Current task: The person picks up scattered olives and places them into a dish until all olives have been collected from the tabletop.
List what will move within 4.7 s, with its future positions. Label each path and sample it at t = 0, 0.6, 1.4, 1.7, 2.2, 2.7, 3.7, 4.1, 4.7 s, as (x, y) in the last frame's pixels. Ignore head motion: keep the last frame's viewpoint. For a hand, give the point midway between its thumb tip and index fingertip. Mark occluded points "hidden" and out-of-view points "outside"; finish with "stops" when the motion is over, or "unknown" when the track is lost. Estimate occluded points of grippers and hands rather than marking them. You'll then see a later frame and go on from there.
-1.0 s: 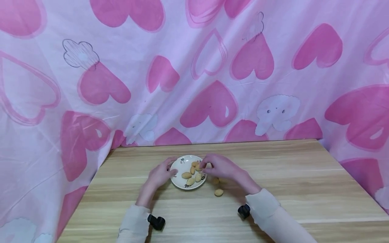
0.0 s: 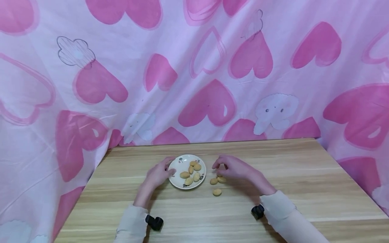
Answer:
tan oval olive: (219, 173) (219, 173) (216, 171) (211, 167) (202, 165) (194, 165) (184, 168) stops
right hand: (215, 173) (219, 174) (216, 172) (212, 168) (202, 166) (193, 167) (182, 169) (185, 167) (195, 168)

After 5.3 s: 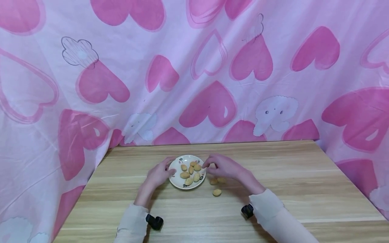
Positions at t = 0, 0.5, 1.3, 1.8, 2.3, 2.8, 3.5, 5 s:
tan oval olive: (221, 180) (221, 180) (220, 178) (213, 172) (205, 169) (198, 166) (189, 162) (186, 162)
right hand: (206, 171) (216, 175) (222, 180) (214, 173) (205, 170) (198, 168) (188, 164) (189, 163)

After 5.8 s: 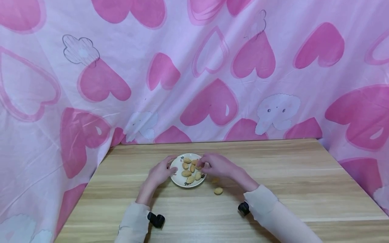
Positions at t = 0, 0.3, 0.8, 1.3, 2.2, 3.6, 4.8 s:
tan oval olive: (215, 180) (215, 180) (215, 180) (214, 180) (209, 177) (182, 176) (183, 178)
right hand: (199, 170) (204, 174) (210, 180) (214, 183) (208, 180) (182, 179) (193, 180)

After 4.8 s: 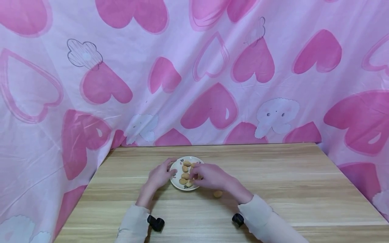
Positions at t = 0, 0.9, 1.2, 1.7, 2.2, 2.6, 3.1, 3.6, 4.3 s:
tan oval olive: (218, 194) (218, 194) (218, 194) (217, 194) (215, 189) (210, 185) (203, 180) (194, 175) (184, 171)
right hand: (192, 183) (209, 188) (212, 192) (217, 196) (215, 192) (209, 187) (202, 182) (194, 177) (184, 173)

